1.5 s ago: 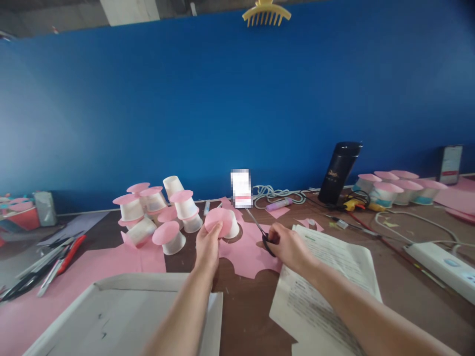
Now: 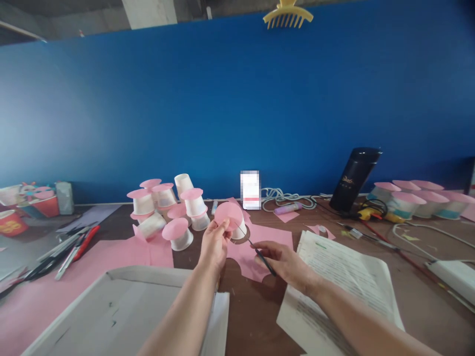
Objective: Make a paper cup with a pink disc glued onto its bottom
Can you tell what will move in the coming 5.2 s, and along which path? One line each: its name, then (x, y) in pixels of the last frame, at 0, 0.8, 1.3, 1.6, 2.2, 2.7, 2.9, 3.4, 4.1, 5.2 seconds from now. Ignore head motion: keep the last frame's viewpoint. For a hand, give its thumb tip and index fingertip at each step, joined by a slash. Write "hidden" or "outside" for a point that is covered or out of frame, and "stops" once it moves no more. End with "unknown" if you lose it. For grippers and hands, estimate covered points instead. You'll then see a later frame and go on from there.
pink paper disc: (229, 216) (236, 219) (236, 218) (237, 218) (237, 220) (231, 215) (258, 229) (261, 238) (263, 246) (266, 258)
black-handled scissors: (260, 255) (259, 254) (259, 253) (260, 253) (259, 254) (272, 236) (280, 243) stops
left hand: (230, 219)/(225, 221) (236, 222)/(232, 222) (236, 222)/(232, 221) (236, 222)/(233, 225) (237, 223)/(234, 226) (231, 220)/(228, 220) (253, 231)/(252, 232) (259, 238)/(256, 241) (261, 248)/(255, 242) (212, 235)/(209, 235)
right hand: (255, 257)/(251, 247) (253, 256)/(250, 245) (253, 255)/(250, 246) (254, 255)/(251, 245) (254, 258)/(251, 246) (273, 244)/(275, 238) (283, 248)/(284, 244) (286, 255)/(288, 255) (283, 250)/(281, 242) (280, 245)/(280, 242)

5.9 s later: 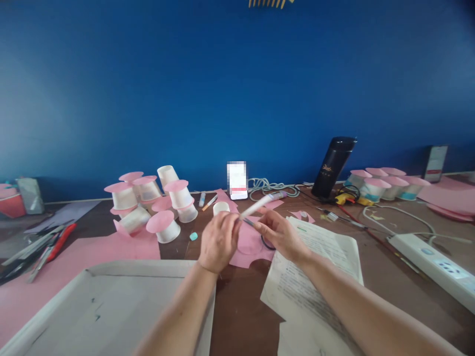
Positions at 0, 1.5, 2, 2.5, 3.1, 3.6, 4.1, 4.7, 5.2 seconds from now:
white paper cup: (221, 210) (241, 214) (246, 213) (256, 203) (221, 201) (233, 205) (231, 206) (214, 203) (230, 204)
white marker with lavender end: (255, 208) (272, 232) (269, 234) (279, 224) (269, 244) (265, 253) (261, 256) (260, 263) (270, 246)
lavender marker cap: (277, 196) (264, 207) (261, 210) (277, 202) (252, 218) (239, 246) (231, 238) (224, 232) (221, 223)
left hand: (239, 224)/(241, 218) (238, 216)/(243, 212) (237, 216)/(245, 218) (246, 218)/(249, 234) (229, 211)/(232, 215) (232, 214)/(235, 234) (228, 212)/(231, 230) (214, 211)/(220, 225) (226, 212)/(228, 218)
right hand: (255, 222)/(253, 209) (261, 228)/(257, 217) (260, 226)/(255, 226) (270, 214)/(270, 215) (256, 236)/(248, 226) (247, 248)/(242, 244) (242, 249)/(240, 246) (243, 256)/(239, 253) (253, 240)/(248, 233)

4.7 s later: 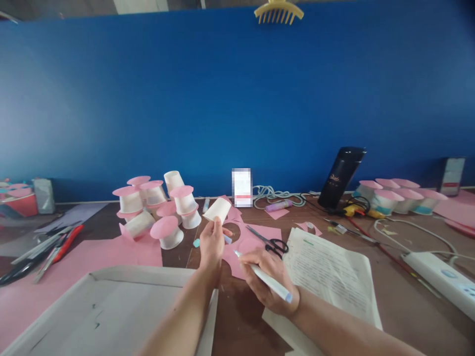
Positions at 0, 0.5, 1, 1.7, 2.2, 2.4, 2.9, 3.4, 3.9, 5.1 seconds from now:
white paper cup: (218, 211) (234, 213) (247, 220) (247, 221) (249, 222) (247, 221) (231, 217) (235, 217) stops
white marker with lavender end: (265, 277) (275, 259) (280, 251) (309, 277) (287, 248) (281, 240) (270, 226) (262, 228) stops
lavender marker cap: (227, 239) (224, 230) (221, 221) stops
left hand: (218, 218)/(224, 233) (230, 220)/(232, 227) (245, 231)/(246, 229) (247, 231)/(248, 232) (245, 234)/(245, 230) (242, 233)/(243, 229) (233, 228)/(231, 228) (236, 228)/(233, 227) (237, 228)/(236, 227) (239, 227)/(238, 228)
right hand: (247, 268)/(243, 265) (257, 251)/(252, 243) (266, 243)/(260, 231) (276, 275)/(263, 263) unknown

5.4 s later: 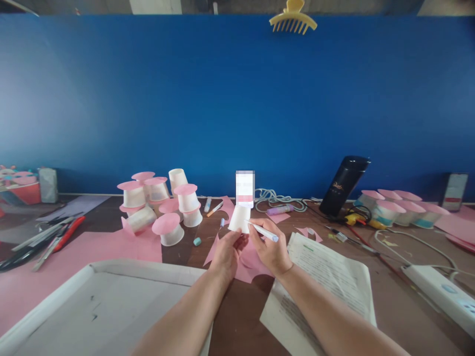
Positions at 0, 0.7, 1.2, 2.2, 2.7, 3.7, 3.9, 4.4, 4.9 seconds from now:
white marker with lavender end: (263, 231) (263, 233) (262, 234) (259, 238) (259, 240) (268, 231) stops
right hand: (253, 227)/(250, 223) (252, 227)/(250, 224) (251, 229)/(248, 227) (248, 233)/(246, 232) (247, 236)/(245, 234) (254, 227)/(253, 223) stops

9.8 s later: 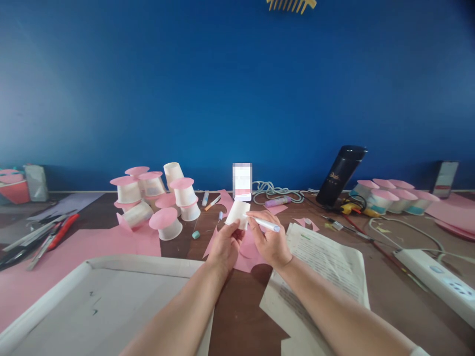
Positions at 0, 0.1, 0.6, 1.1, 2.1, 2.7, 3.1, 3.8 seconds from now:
white paper cup: (238, 214) (238, 214) (238, 213) (237, 213) (236, 212) (243, 214) (253, 216) (242, 209)
white marker with lavender end: (264, 222) (264, 223) (263, 222) (263, 224) (259, 229) (268, 215) (273, 215) (264, 226)
left hand: (239, 220)/(238, 216) (239, 220)/(237, 216) (238, 220)/(237, 217) (237, 219)/(236, 217) (236, 219)/(235, 219) (248, 223)/(248, 220) (248, 225)/(248, 225) (239, 220)/(238, 219)
right hand: (251, 220)/(246, 215) (251, 220)/(246, 215) (250, 220)/(246, 216) (249, 222)/(246, 219) (245, 227)/(240, 226) (259, 209)/(260, 206) (263, 207)/(261, 206) (253, 224)/(248, 212)

